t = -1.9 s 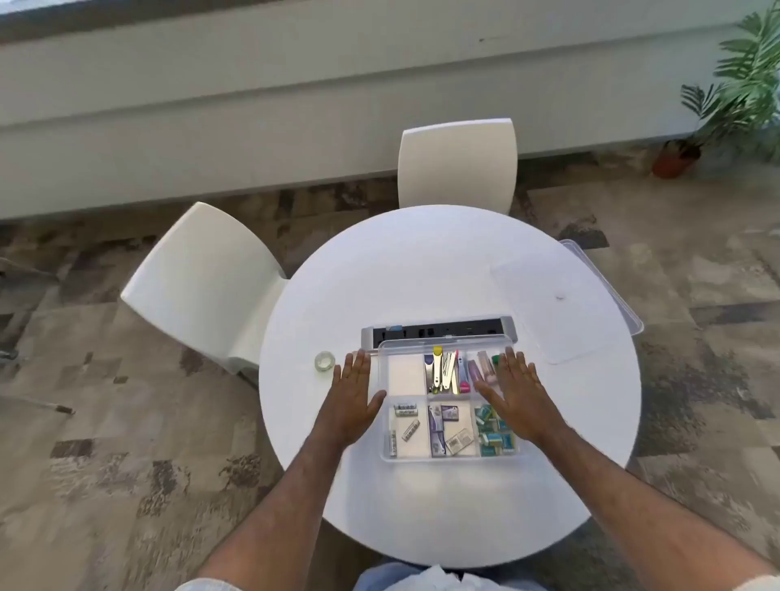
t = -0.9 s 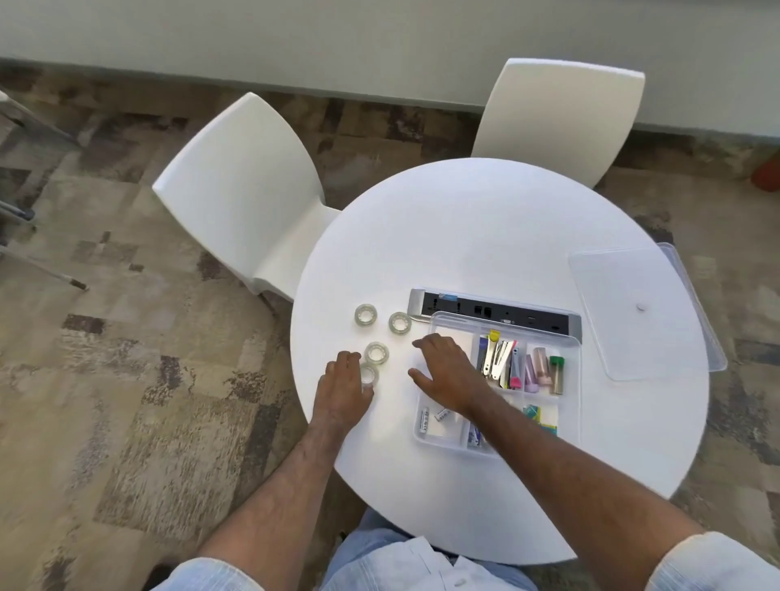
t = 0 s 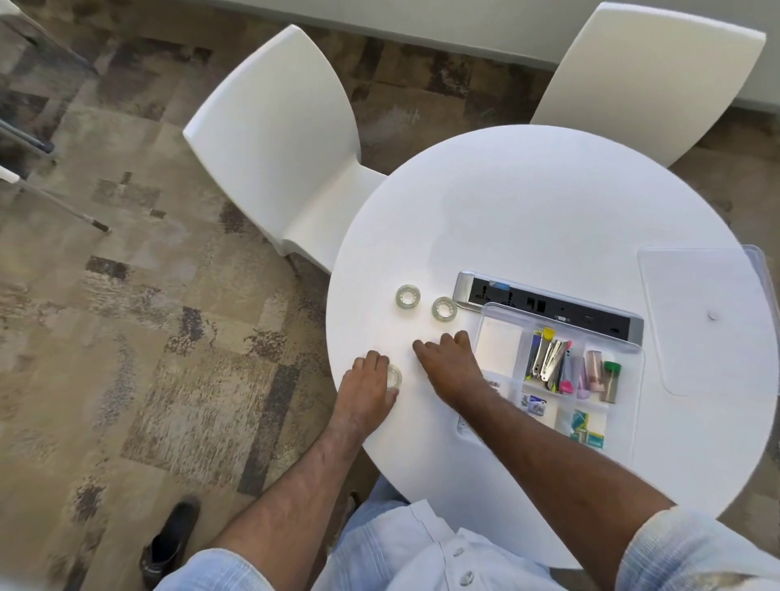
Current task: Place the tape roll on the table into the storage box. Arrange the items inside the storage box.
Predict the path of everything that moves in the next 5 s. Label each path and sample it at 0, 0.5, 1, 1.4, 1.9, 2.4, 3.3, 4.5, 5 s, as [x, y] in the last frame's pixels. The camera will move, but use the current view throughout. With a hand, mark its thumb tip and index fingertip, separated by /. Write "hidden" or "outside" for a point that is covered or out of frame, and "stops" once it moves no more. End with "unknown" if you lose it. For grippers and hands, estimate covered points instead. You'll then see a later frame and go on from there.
clear tape roll: [444, 310] [444, 310] [444, 310] [444, 310] [444, 307] [437, 325] [510, 336] [492, 338] [490, 338]
clear tape roll: [425, 340] [443, 341] [511, 342] [497, 342] [511, 335] [511, 335] hidden hidden hidden
clear tape roll: [391, 377] [419, 356] [499, 356] [499, 351] [498, 344] [497, 339] hidden hidden hidden
left hand: [395, 394]/[383, 368] [424, 371]/[409, 351] [494, 374]/[497, 338] [454, 354]/[449, 322] [421, 337]/[413, 308] [388, 347]/[401, 337] [491, 359]/[493, 357] [429, 368]/[404, 329] [431, 369]/[404, 327]
right hand: [453, 376]/[433, 364] [459, 362]/[451, 347] [520, 356]/[517, 341] [509, 355]/[500, 339] [438, 337]/[445, 325] [439, 353]/[445, 348] [526, 362]/[513, 354] [497, 360]/[494, 348] [495, 362]/[500, 346]

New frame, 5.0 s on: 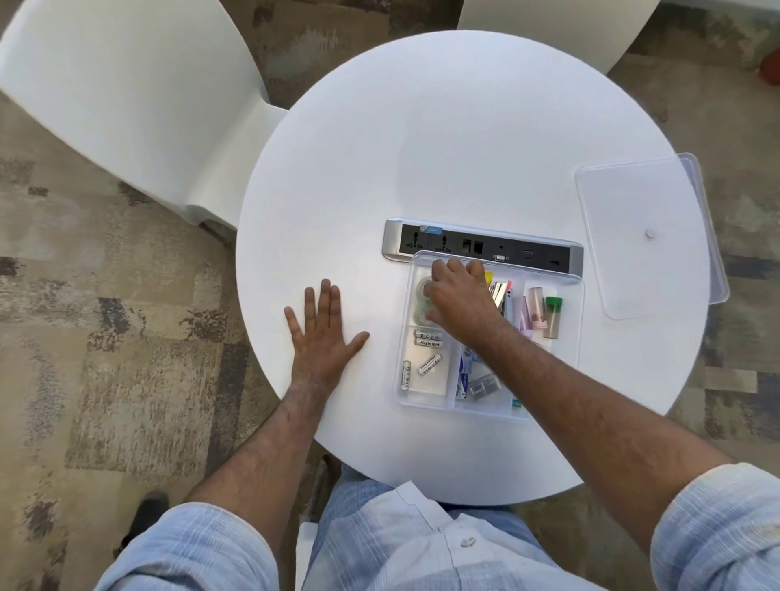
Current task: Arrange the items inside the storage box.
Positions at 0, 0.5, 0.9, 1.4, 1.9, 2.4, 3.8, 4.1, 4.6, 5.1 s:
clear tape roll: [425, 290] [422, 296] hidden hidden hidden hidden [445, 282] stops
right hand: [431, 316]/[436, 298] [434, 306]/[432, 296] [426, 292]/[429, 283] [426, 297]/[439, 302] [428, 304]/[435, 304] [427, 306]/[427, 298] [429, 313]/[430, 308] [425, 312]/[426, 301] [434, 301]/[440, 304] [442, 298]/[449, 289]

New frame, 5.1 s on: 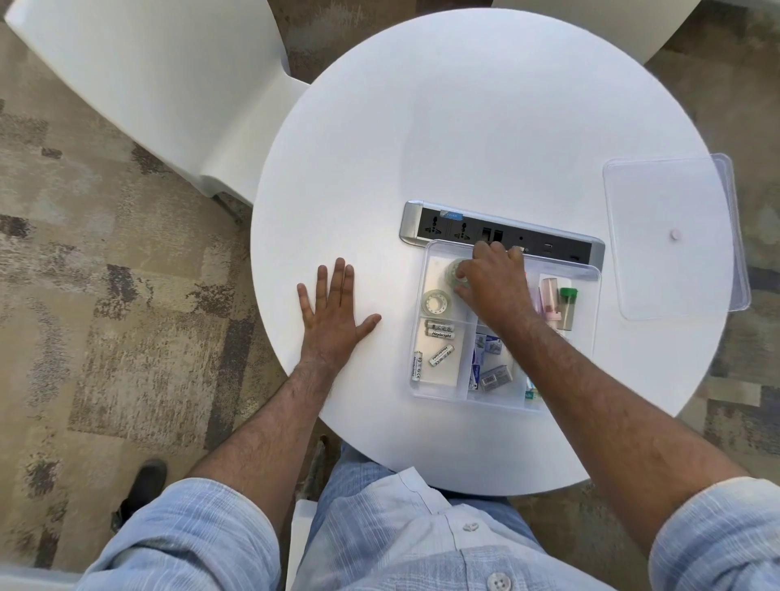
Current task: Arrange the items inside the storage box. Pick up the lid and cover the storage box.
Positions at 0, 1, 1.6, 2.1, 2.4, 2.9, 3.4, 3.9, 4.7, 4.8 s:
clear tape roll: [457, 274] [443, 273] [443, 274] stops
left hand: [375, 315]/[343, 270] [375, 316]/[343, 270] [375, 315]/[343, 270] [375, 316]/[343, 271] [375, 315]/[343, 270] [374, 315]/[343, 270] [375, 315]/[342, 270] [375, 315]/[344, 269] [525, 256]/[512, 216] [545, 257]/[532, 217]
right hand: [457, 286]/[465, 277] [467, 292]/[463, 293] [468, 275]/[464, 262] [448, 274]/[450, 255] [443, 272]/[458, 275] [445, 270]/[456, 271] [446, 271]/[454, 269] [466, 271]/[461, 265] [610, 322]/[630, 298] [620, 325]/[641, 302]

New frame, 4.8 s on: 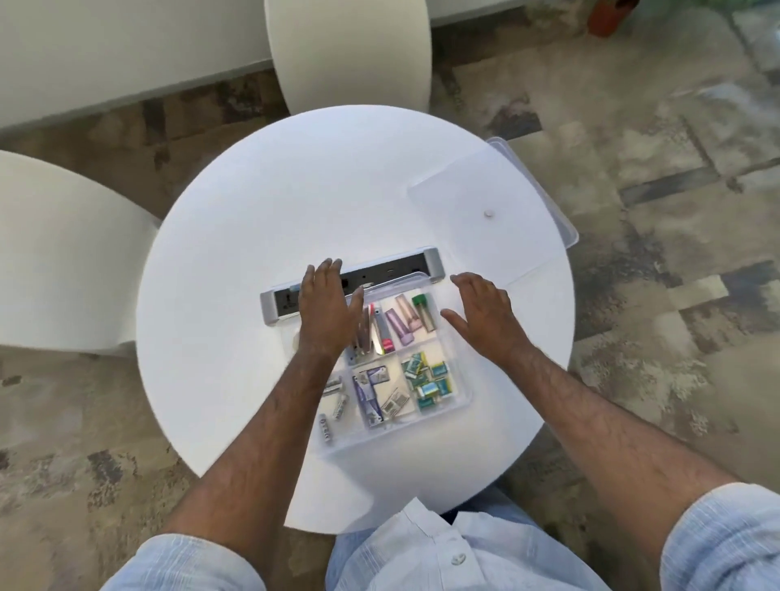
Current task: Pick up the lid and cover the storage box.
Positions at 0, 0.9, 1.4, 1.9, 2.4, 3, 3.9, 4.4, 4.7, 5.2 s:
clear plastic box lid: [491, 216] [491, 216] [483, 211] [495, 201] [474, 227] [416, 309] [372, 365] [370, 358] stops
left hand: [357, 290]/[335, 265] [450, 199]/[438, 169] [440, 183]/[424, 162] [439, 155]/[430, 143] [397, 174]/[406, 172] [289, 301]/[307, 273] [277, 384]/[273, 378] [279, 386]/[279, 375] stops
right hand: [446, 312]/[457, 284] [497, 289]/[520, 277] [507, 273]/[515, 273] [539, 268]/[536, 276] [585, 283]/[541, 285] [510, 310]/[490, 308] [449, 332]/[446, 317] [442, 327]/[443, 311] [447, 331]/[446, 315] [441, 344]/[447, 322]

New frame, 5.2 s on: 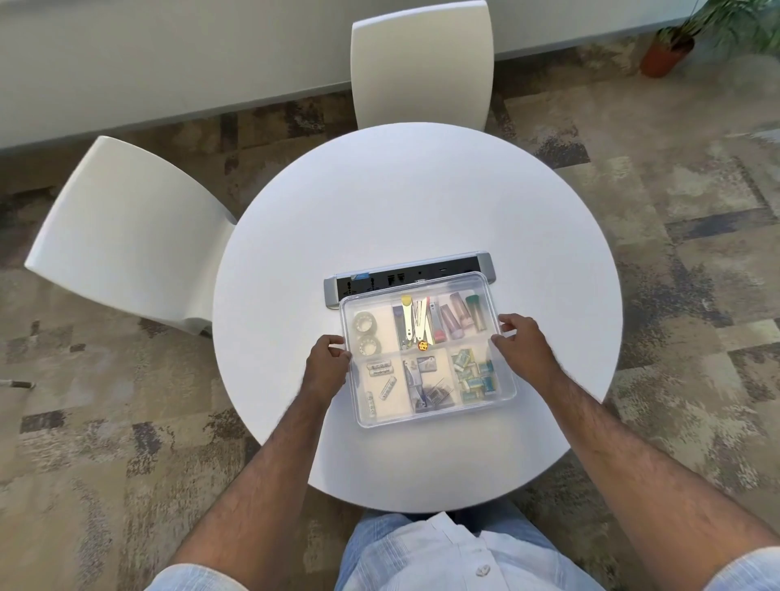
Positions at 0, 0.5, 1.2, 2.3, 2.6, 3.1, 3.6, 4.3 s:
left hand: [343, 357]/[342, 346] [340, 314]/[339, 311] [340, 307]/[341, 311] [360, 422]/[356, 410] [359, 422]/[353, 408] [348, 386]/[350, 378] [345, 363]/[347, 357] [345, 341]/[335, 326]
right hand: [494, 337]/[500, 320] [481, 291]/[490, 286] [480, 277]/[484, 283] [515, 388]/[516, 388] [513, 390]/[515, 389] [507, 353]/[505, 354] [501, 334]/[500, 334] [497, 313]/[502, 300]

